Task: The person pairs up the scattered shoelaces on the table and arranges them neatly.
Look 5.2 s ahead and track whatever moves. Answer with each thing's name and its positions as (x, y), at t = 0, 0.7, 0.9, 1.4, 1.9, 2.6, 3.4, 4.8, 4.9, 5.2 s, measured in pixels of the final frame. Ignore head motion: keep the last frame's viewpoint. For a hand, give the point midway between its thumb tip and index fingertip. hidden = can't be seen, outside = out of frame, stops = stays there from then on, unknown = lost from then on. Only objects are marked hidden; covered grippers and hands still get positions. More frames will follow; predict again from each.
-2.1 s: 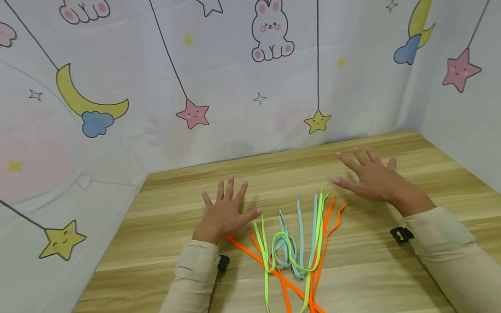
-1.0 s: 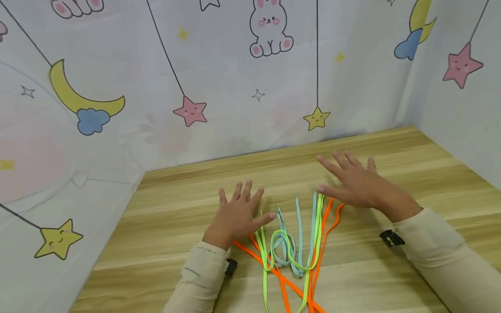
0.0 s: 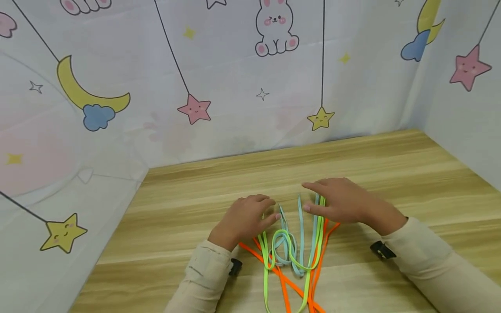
light blue shoelace: (301, 257) (301, 257) (301, 257) (304, 258) (303, 257) (305, 249) (310, 236) (286, 232) (286, 227) (278, 187)
left hand: (272, 210) (276, 214) (277, 215) (276, 215) (277, 214) (281, 214) (302, 222) (283, 203) (280, 200) (271, 190)
right hand: (298, 195) (297, 221) (299, 223) (305, 226) (307, 223) (306, 207) (305, 193) (319, 172) (322, 170) (327, 164)

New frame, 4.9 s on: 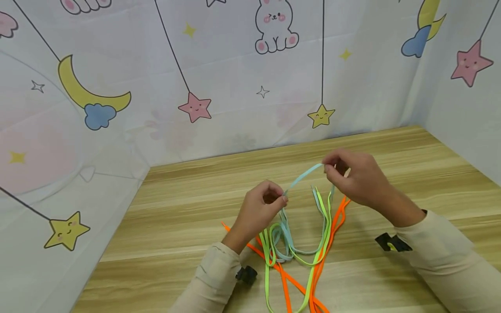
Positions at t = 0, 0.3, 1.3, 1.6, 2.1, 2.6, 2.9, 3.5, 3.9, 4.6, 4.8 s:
light blue shoelace: (286, 224) (278, 184) (265, 176) (266, 172) (268, 171) (274, 175) (276, 172) (285, 164) (290, 160) (292, 157) (293, 157)
left hand: (281, 197) (271, 188) (256, 177) (253, 176) (250, 177) (250, 183) (246, 183) (239, 175) (235, 168) (223, 165) (222, 166)
right hand: (322, 167) (327, 162) (332, 154) (337, 153) (340, 152) (346, 147) (349, 145) (357, 144) (360, 143) stops

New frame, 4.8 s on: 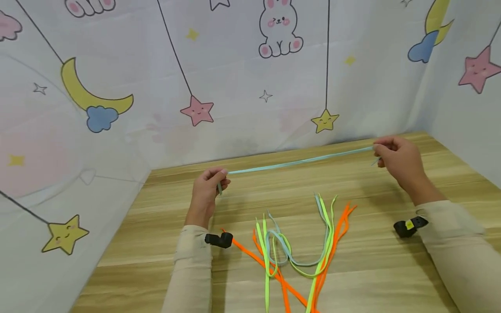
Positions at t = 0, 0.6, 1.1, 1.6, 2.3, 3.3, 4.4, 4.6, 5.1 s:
light blue shoelace: (296, 163) (298, 165) (298, 168) (299, 168) (302, 177) stops
left hand: (223, 170) (217, 171) (214, 173) (213, 173) (215, 172) (211, 173) (204, 175) (204, 175) (210, 175)
right hand: (367, 145) (370, 148) (373, 149) (376, 149) (376, 150) (382, 158) (377, 157) (375, 157) (350, 166)

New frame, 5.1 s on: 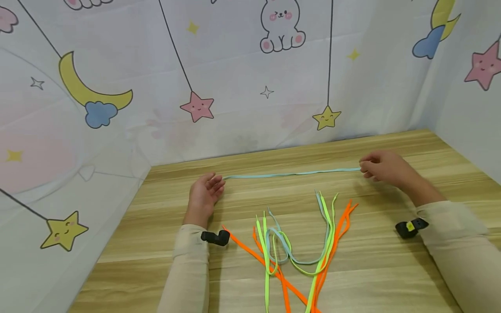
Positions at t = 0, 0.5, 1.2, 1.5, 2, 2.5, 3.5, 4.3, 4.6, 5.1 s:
left hand: (211, 173) (221, 173) (236, 176) (240, 177) (250, 180) (255, 182) (258, 184) stops
right hand: (352, 164) (330, 172) (312, 195) (312, 199) (315, 211) (318, 211) (316, 211) (312, 207) (315, 210) (318, 206)

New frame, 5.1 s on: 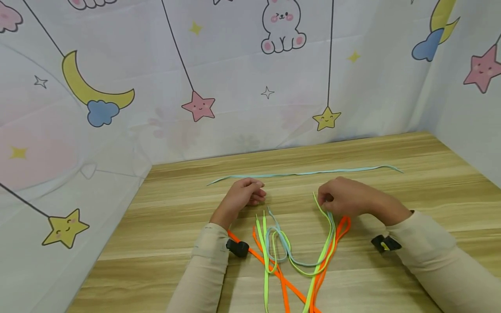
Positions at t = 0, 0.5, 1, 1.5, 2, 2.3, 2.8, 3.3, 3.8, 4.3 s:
light blue shoelace: (290, 255) (291, 254) (291, 252) (292, 250) (292, 249) (296, 244) (295, 239) (302, 187) (292, 180) (285, 176)
left hand: (259, 185) (260, 185) (269, 186) (300, 196) (309, 201) (313, 204) (312, 204) (297, 190) (287, 183) (273, 184)
right hand: (317, 205) (315, 197) (310, 185) (309, 180) (309, 175) (313, 169) (325, 156) (343, 143) (349, 140) (353, 137)

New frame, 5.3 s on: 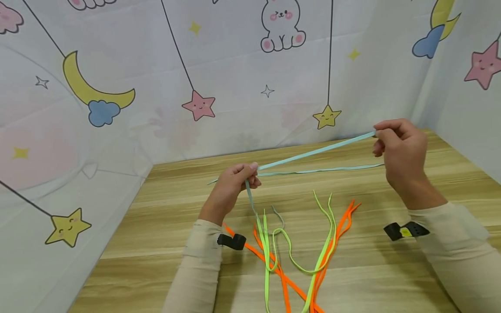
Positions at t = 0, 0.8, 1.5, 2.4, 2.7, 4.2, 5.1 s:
light blue shoelace: (280, 163) (284, 154) (292, 153) (297, 162) (300, 157) (304, 163) (305, 177)
left hand: (252, 173) (231, 168) (220, 166) (208, 163) (206, 163) (209, 172) (210, 173)
right hand: (369, 130) (375, 131) (379, 131) (388, 136) (391, 137) (391, 143) (385, 149)

